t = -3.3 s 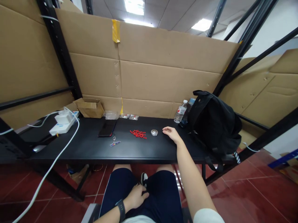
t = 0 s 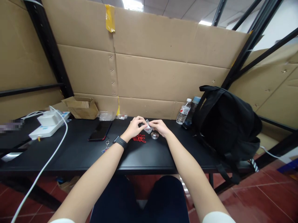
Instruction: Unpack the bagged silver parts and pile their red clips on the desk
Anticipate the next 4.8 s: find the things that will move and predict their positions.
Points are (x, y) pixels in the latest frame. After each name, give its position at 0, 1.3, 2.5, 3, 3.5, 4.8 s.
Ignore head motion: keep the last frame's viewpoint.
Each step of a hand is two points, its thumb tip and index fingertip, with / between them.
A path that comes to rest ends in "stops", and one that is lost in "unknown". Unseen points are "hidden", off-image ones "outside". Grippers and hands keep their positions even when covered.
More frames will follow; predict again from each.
small clear plastic bag: (148, 127) (151, 123) (133, 118) (118, 116) (101, 114) hidden
round silver part: hidden hidden (147, 132) (147, 132) (147, 132) (145, 121)
left hand: (147, 125)/(147, 126) (144, 129)/(144, 127) (133, 121)/(133, 119) unknown
right hand: (149, 124)/(148, 124) (155, 116)/(154, 118) (149, 125)/(148, 122) (149, 127)/(147, 124) (147, 135)/(143, 131) (145, 124)/(147, 117)

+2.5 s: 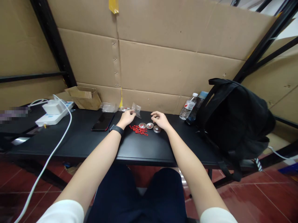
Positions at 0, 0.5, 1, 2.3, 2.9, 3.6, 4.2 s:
small clear plastic bag: (136, 110) (121, 108) (104, 105) hidden hidden hidden hidden
round silver part: (150, 126) (150, 126) (150, 125) (148, 114) (154, 116) (157, 126) (158, 129)
red clip: hidden hidden hidden (147, 113) (145, 120) hidden hidden
right hand: (152, 118)/(151, 115) (151, 120)/(150, 117) (150, 129)/(146, 124) (148, 117)/(150, 110) (153, 122)/(151, 114) (158, 133)/(154, 126) (147, 124)/(147, 118)

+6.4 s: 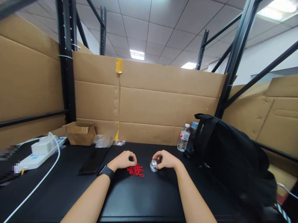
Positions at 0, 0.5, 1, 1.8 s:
small clear plastic bag: (120, 142) (120, 142) (128, 147) (139, 151)
left hand: (134, 164)/(135, 165) (125, 151)/(126, 144) (126, 149)/(128, 146) (138, 149)/(139, 151)
right hand: (158, 169)/(154, 162) (154, 172)/(151, 164) (152, 164)/(150, 160) (146, 157)/(144, 152)

